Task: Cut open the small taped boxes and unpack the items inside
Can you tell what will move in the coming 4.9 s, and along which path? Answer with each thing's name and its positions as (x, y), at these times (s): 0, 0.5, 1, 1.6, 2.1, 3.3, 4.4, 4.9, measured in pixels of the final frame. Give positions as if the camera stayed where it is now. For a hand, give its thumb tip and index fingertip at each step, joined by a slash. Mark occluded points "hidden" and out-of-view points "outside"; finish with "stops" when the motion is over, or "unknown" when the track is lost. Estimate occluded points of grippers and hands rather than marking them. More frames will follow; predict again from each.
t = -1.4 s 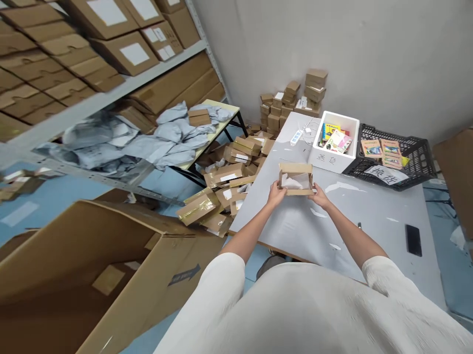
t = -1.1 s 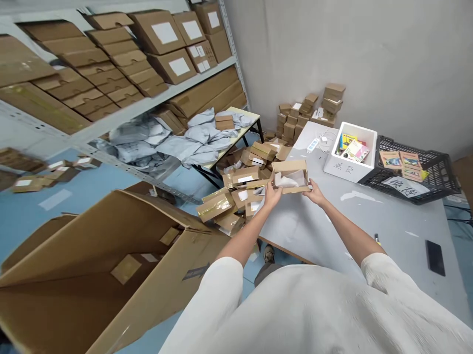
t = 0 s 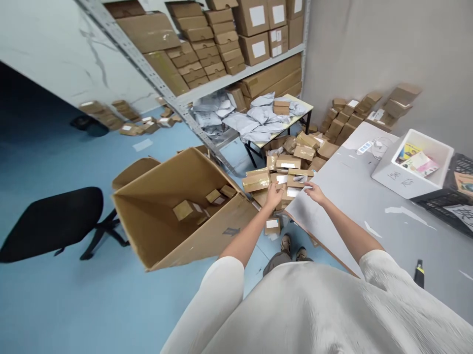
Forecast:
small taped box with white label: hidden (197, 228) (197, 228) (197, 228) (197, 228) (197, 228) (209, 222) (204, 220)
left hand: (283, 189)/(279, 182) (231, 211)/(230, 201) (163, 234)/(163, 226) (160, 227)/(159, 223) (189, 227)/(189, 224) (210, 243)/(209, 242) (219, 231)/(219, 230) (211, 226)/(211, 226)
right hand: (302, 189)/(301, 184) (250, 200)/(249, 193) (190, 216)/(190, 210) (187, 204)/(186, 203) (205, 213)/(203, 214) (222, 238)/(220, 236) (221, 226)/(223, 223) (213, 221)/(215, 219)

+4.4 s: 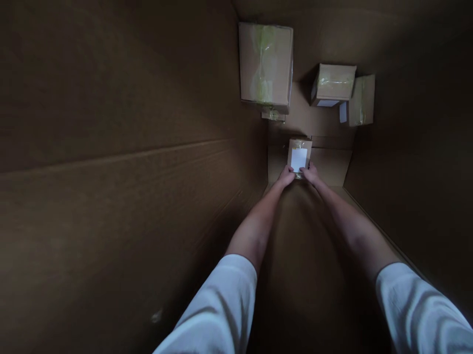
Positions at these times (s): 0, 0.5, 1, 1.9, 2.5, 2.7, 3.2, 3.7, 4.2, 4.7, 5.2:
small taped box with white label: (299, 157) (308, 165) (410, 227) outside outside outside outside stops
larger box with yellowish tape and label: (266, 66) (266, 66) (266, 66) (266, 66) (266, 66) (266, 66) (266, 66) (266, 66) (266, 66) (266, 66) (271, 77)
left hand: (295, 176)/(294, 169) (303, 180)/(297, 170) (363, 264)/(362, 209) unknown
right hand: (301, 168)/(304, 160) (313, 173)/(313, 164) (416, 271)/(414, 229) unknown

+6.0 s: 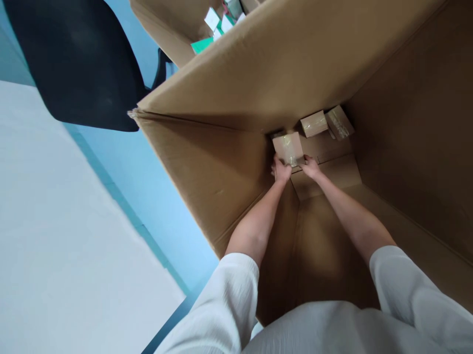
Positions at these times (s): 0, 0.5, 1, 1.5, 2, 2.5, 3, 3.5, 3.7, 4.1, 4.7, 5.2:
larger box with yellowish tape and label: (288, 149) (314, 152) (390, 193) hidden hidden outside outside outside outside outside hidden hidden
left hand: (290, 164)/(277, 152) (320, 177)/(302, 158) (415, 307)/(378, 248) unknown
right hand: (298, 164)/(298, 157) (331, 172)/(330, 159) (452, 269)/(439, 225) unknown

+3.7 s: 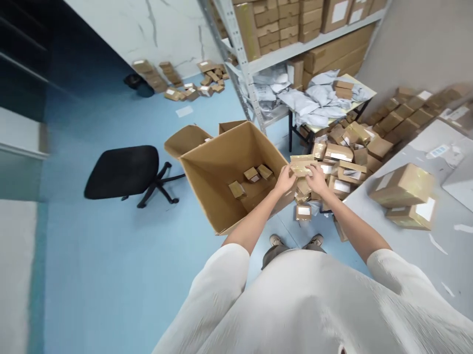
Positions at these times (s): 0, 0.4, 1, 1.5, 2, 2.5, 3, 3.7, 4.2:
left hand: (295, 175)/(294, 163) (249, 181)/(249, 173) (239, 183)/(239, 178) (239, 183)/(239, 180) (247, 187)/(246, 184) (252, 187)/(252, 185) stops
right hand: (307, 175)/(305, 167) (264, 177)/(262, 172) (255, 171)/(254, 170) (254, 175)/(253, 174) (252, 179)/(252, 177) (255, 176)/(254, 171) (255, 173)/(254, 171) (256, 171)/(256, 170) (255, 178)/(254, 175)

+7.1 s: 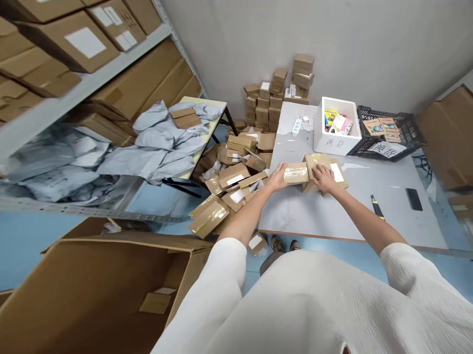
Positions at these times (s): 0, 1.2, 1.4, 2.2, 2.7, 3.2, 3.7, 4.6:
larger box with yellowish tape and label: (319, 167) (319, 167) (315, 172) (312, 168) (308, 181) (311, 173) (305, 178) (303, 175)
small oblong taped box with label: (296, 174) (281, 182) (278, 182) (279, 176) stops
left hand: (288, 184)/(288, 165) (278, 191)/(280, 185) (296, 181)/(299, 174) (319, 175)/(315, 159) (313, 183)/(310, 166) (313, 195)/(319, 181) (294, 189)/(295, 179) (287, 182)/(290, 176)
right hand: (312, 178)/(311, 168) (289, 195)/(287, 186) (308, 180)/(304, 173) (330, 175)/(336, 159) (324, 178)/(321, 169) (319, 182)/(319, 180) (316, 186)/(316, 180) (319, 186)/(319, 178)

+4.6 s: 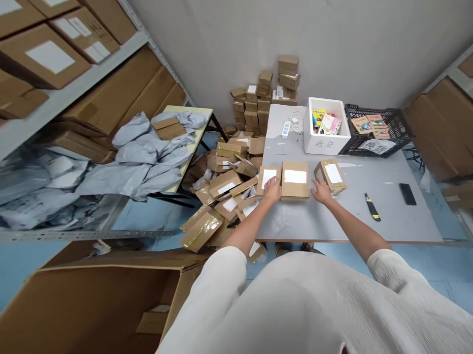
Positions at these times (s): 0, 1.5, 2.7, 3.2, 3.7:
small taped box with white label: (331, 177) (340, 181) (338, 184) (345, 183) (345, 183)
left hand: (279, 188)/(282, 180) (341, 205)/(342, 197) (328, 188)/(323, 179) (333, 190)/(327, 182) (337, 181)/(327, 172)
right hand: (312, 189)/(312, 180) (350, 192)/(348, 185) (351, 188)/(345, 186) (358, 184)/(355, 178) (356, 181)/(358, 172)

